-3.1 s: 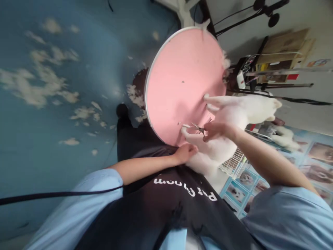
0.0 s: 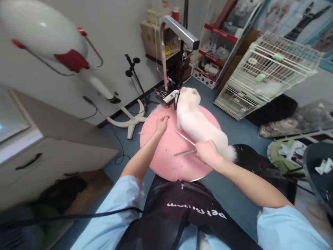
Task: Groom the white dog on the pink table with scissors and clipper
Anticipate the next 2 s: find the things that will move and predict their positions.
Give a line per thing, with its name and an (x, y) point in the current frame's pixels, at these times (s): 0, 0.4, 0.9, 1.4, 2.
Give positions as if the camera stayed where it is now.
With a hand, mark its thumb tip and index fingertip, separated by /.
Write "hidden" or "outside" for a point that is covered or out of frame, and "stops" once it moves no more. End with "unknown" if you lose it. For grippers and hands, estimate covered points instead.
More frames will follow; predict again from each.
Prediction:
steel grooming scissors: (191, 144) (180, 159) (171, 157) (160, 149) (188, 136)
black grooming leash loop: (180, 83) (184, 84) (185, 84) (211, 72) (176, 43)
left hand: (167, 118)/(170, 117) (178, 108)/(180, 106) (175, 104)/(175, 106) (240, 22)/(232, 35) (158, 51)/(163, 50)
right hand: (197, 146)/(196, 148) (182, 166)/(181, 162) (171, 164)/(171, 161) (157, 153)/(156, 153) (180, 141)/(181, 139)

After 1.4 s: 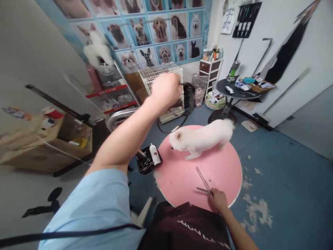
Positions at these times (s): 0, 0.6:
steel grooming scissors: (207, 186) (203, 150)
black grooming leash loop: (185, 106) (149, 117)
left hand: (175, 76)/(175, 83) (143, 137)/(147, 131)
right hand: (212, 192)/(210, 194) (206, 159)/(203, 158)

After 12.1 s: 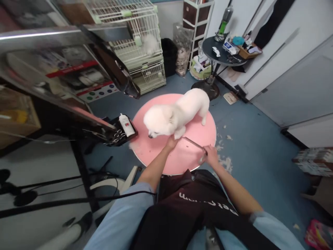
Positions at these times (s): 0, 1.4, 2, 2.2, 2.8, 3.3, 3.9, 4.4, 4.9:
steel grooming scissors: (203, 158) hidden (177, 157) (176, 157) (177, 158) (176, 158) (174, 153) (175, 150) (175, 147)
white dog: (178, 115) (177, 107) (178, 107) (179, 106) (177, 106) (176, 106) (173, 105) stops
left hand: (180, 138)/(178, 137) (175, 154)/(174, 154) unknown

